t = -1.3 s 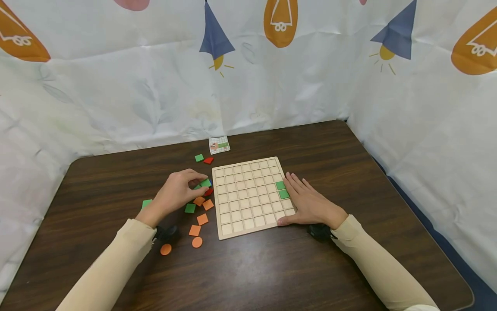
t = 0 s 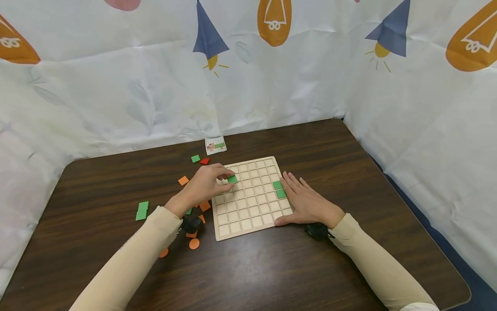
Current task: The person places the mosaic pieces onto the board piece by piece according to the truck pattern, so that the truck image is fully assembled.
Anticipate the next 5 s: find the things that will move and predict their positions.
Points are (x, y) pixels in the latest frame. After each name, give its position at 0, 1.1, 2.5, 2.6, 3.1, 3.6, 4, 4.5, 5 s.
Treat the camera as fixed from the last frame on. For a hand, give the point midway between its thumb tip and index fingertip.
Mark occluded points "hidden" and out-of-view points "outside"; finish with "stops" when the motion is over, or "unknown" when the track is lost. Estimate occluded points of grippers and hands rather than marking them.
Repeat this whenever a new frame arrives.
green square mosaic tile: (232, 180) (258, 183) (269, 186) stops
left hand: (226, 182) (254, 185) (264, 186) (264, 187) (259, 186) (243, 188) (224, 184) (206, 184) (191, 187)

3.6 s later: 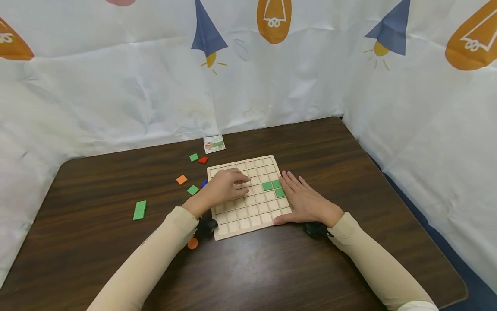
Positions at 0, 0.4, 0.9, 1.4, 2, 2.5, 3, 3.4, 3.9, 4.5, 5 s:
left hand: (242, 187) (223, 183) (205, 183) (189, 186) (184, 191) (183, 190) (183, 190) (182, 189) (183, 189) (186, 187) (191, 185)

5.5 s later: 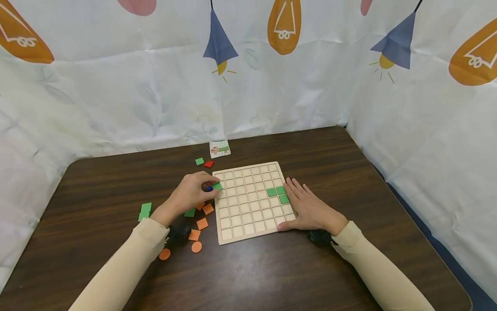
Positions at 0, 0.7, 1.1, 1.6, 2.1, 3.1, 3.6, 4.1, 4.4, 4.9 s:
green square mosaic tile: (217, 187) (231, 187) (239, 187) (247, 190) (254, 193) (268, 198) (273, 199) stops
left hand: (210, 188) (226, 189) (234, 189) (242, 191) (250, 194) (265, 199) (269, 200) stops

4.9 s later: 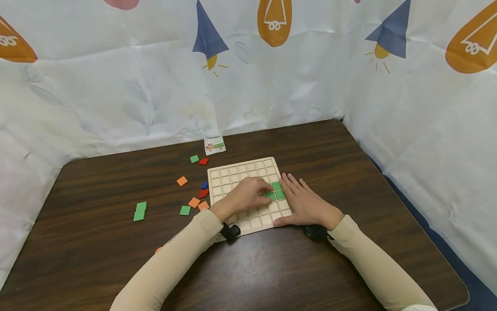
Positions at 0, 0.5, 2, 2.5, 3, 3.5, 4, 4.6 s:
left hand: (266, 197) (250, 185) (193, 157) (185, 154) (186, 155) (185, 157) (185, 158) (187, 161)

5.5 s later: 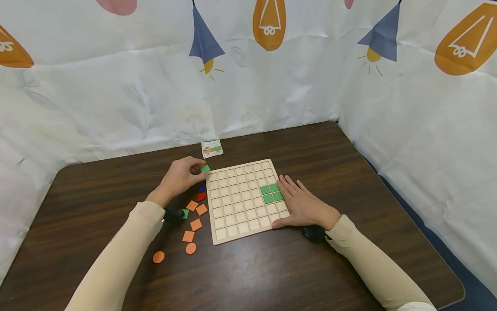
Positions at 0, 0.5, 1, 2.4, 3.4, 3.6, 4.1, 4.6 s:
green square mosaic tile: (205, 169) (210, 172) (219, 175) (246, 187) (256, 190) stops
left hand: (196, 169) (203, 174) (212, 177) (242, 188) (251, 192) (251, 192) (248, 189) (230, 183)

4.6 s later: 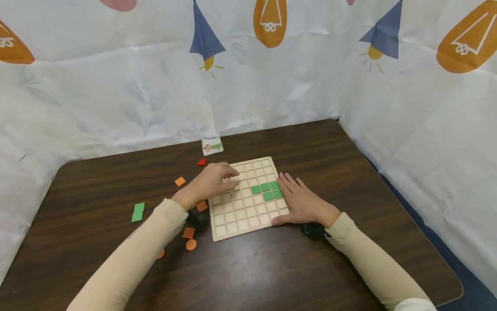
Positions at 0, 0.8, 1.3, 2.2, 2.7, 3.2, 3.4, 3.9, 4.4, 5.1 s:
green square mosaic tile: (183, 211) (183, 211) (183, 211) (183, 210) (182, 211) (179, 207) (181, 206) (189, 198) (210, 193) (231, 194)
left hand: (230, 181) (199, 186) (186, 197) (174, 210) (173, 212) (169, 210) (171, 209) (180, 200) (201, 197) (225, 197)

